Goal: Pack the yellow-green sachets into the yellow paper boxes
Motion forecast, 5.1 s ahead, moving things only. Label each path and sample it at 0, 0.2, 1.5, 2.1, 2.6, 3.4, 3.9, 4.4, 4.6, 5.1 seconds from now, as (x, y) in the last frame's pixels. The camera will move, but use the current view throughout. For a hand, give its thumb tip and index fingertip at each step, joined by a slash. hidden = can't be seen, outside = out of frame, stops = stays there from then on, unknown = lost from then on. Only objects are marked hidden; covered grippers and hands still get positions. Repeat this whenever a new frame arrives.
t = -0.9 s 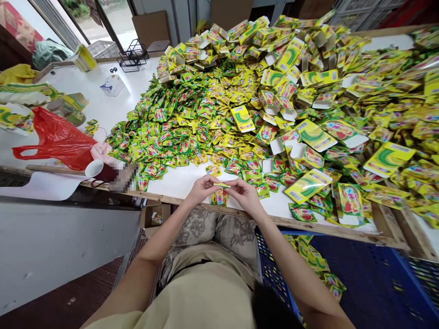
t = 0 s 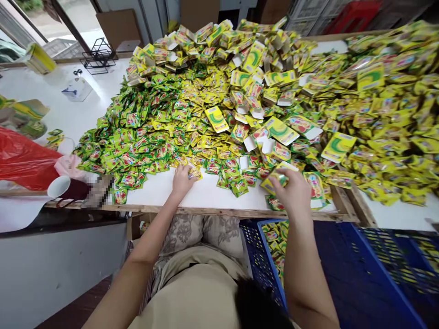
yellow paper box: (278, 177) (277, 179) (183, 190) (193, 190) (191, 187) (192, 191) (197, 192) stops
green sachet: hidden hidden hidden hidden hidden (235, 176) (213, 179) (209, 178) (206, 180) (203, 184)
left hand: (197, 177)/(194, 168) (195, 176)/(189, 164) (187, 195)/(184, 179) (197, 195)/(194, 179) (197, 192)/(192, 177) (201, 196)/(195, 180) (203, 196)/(198, 180) stops
right hand: (268, 176)/(273, 169) (278, 172)/(290, 161) (204, 178)/(208, 177) (205, 180)/(212, 178) (201, 183)/(201, 185) (231, 178)/(235, 171) (206, 183)/(212, 174) (211, 180)/(213, 178) (206, 183)/(208, 184) (204, 185)/(206, 187)

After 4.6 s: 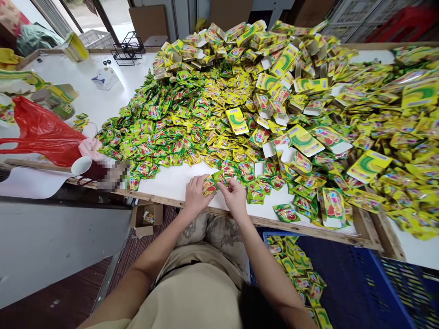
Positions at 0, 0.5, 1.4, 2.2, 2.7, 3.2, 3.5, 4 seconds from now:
yellow paper box: (209, 186) (211, 188) (214, 195) stops
left hand: (215, 191)/(209, 176) (216, 194)/(211, 179) (221, 194)/(214, 189) (216, 179)/(222, 182) (216, 182)/(214, 181) (216, 189)/(216, 187) (218, 184)/(216, 184) (216, 188)/(216, 188)
right hand: (218, 182)/(220, 184) (217, 183)/(218, 186) (216, 187)/(213, 189) (221, 184)/(220, 178) (220, 183)/(223, 183) (219, 191)/(222, 188) (217, 184)/(221, 183) (221, 191)/(221, 189)

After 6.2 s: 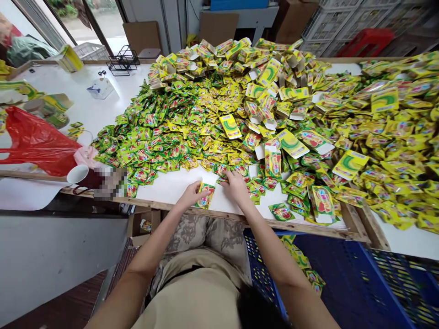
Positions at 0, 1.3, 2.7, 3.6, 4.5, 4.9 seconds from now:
yellow paper box: (204, 196) (211, 194) (205, 190) (209, 193) (213, 193) (218, 199)
yellow sachet: hidden hidden (213, 165) (214, 186) hidden hidden
left hand: (210, 191)/(208, 188) (213, 194)/(214, 185) (203, 190)/(204, 187) (209, 203)/(206, 188) (218, 194)/(216, 183) (218, 184)/(225, 182)
right hand: (223, 181)/(221, 173) (226, 181)/(225, 173) (217, 165)/(212, 165) (215, 186)/(214, 185) (217, 179)/(211, 184) (221, 190)/(215, 181)

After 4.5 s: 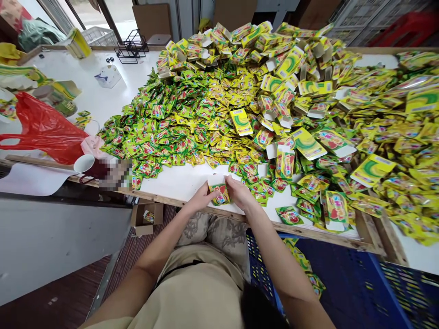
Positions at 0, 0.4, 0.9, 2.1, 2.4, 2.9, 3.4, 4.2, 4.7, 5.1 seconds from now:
yellow paper box: (219, 192) (224, 198) (225, 196) (225, 199) (225, 198) (309, 258) hidden hidden hidden hidden
yellow paper box: (285, 162) (285, 162) (285, 162) (285, 162) (285, 162) (285, 162) (288, 158) (212, 191) (215, 192) (218, 189)
green sachet: hidden hidden hidden hidden hidden hidden hidden (247, 182) (249, 188) (229, 181)
left hand: (223, 193)/(221, 181) (225, 183)/(231, 180) (225, 187)/(231, 179) (225, 192)/(224, 190) (225, 191)/(226, 192) (214, 178)/(214, 176) (216, 187)/(219, 177) (216, 188)/(214, 178) (217, 194)/(215, 179) (223, 201)/(217, 176)
right hand: (224, 177)/(217, 181) (227, 188)/(221, 179) (227, 185)/(222, 177) (230, 192)/(225, 187) (232, 193)/(227, 189) (283, 222)/(279, 222) (280, 166)/(300, 155) (257, 172)/(254, 167) (250, 180)/(251, 178) (227, 179)/(230, 176)

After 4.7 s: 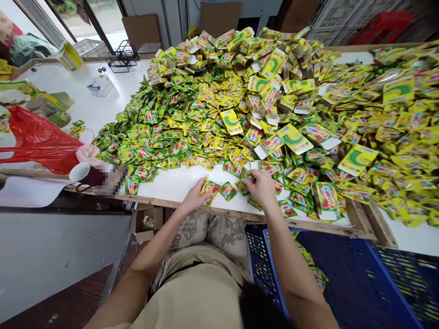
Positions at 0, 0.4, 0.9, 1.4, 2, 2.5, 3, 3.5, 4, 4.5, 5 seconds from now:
green sachet: (243, 186) (223, 179) hidden hidden hidden hidden hidden hidden hidden hidden hidden
yellow sachet: hidden hidden hidden (212, 162) (221, 170) (218, 182) hidden hidden hidden hidden hidden
left hand: (213, 194)/(210, 179) (219, 199)/(211, 176) (216, 196)/(210, 193) (210, 195)/(208, 188) (213, 195)/(210, 189) (215, 196)/(210, 194) (214, 197)/(212, 190) (210, 190)/(206, 186) (206, 182)/(212, 182) (209, 183)/(212, 184) (204, 186)/(205, 182)
right hand: (243, 177)/(245, 176) (220, 178)/(224, 175) (216, 186)/(210, 185) (217, 164)/(212, 162) (225, 168)/(220, 167) (222, 182)/(216, 184) (212, 182)/(209, 183) (207, 181)/(201, 180) (208, 185)/(202, 179) (211, 184)/(204, 177) (207, 186)/(202, 177)

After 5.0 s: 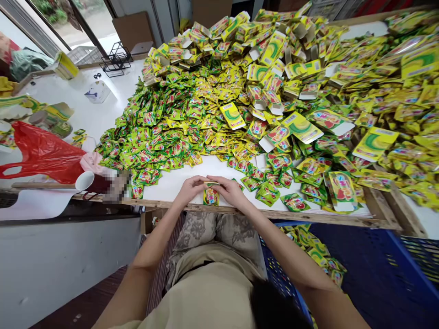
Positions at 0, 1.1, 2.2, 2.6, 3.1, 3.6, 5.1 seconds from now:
yellow paper box: (211, 195) (211, 194) (290, 235) hidden hidden hidden hidden
yellow paper box: (265, 162) (265, 162) (265, 162) (270, 158) (263, 152) (200, 186) (206, 187)
yellow sachet: hidden hidden hidden hidden hidden (237, 150) (219, 172)
left hand: (210, 186)/(210, 182) (210, 184)/(210, 181) (201, 180)/(201, 176) (218, 181)/(219, 172) (217, 181)/(210, 166) (207, 195)/(201, 178) (210, 193)/(203, 179)
right hand: (213, 186)/(206, 177) (214, 183)/(209, 181) (264, 212)/(261, 213) (265, 160)/(266, 149) (275, 159)/(266, 154) (247, 158)/(234, 149) (219, 172)/(226, 173)

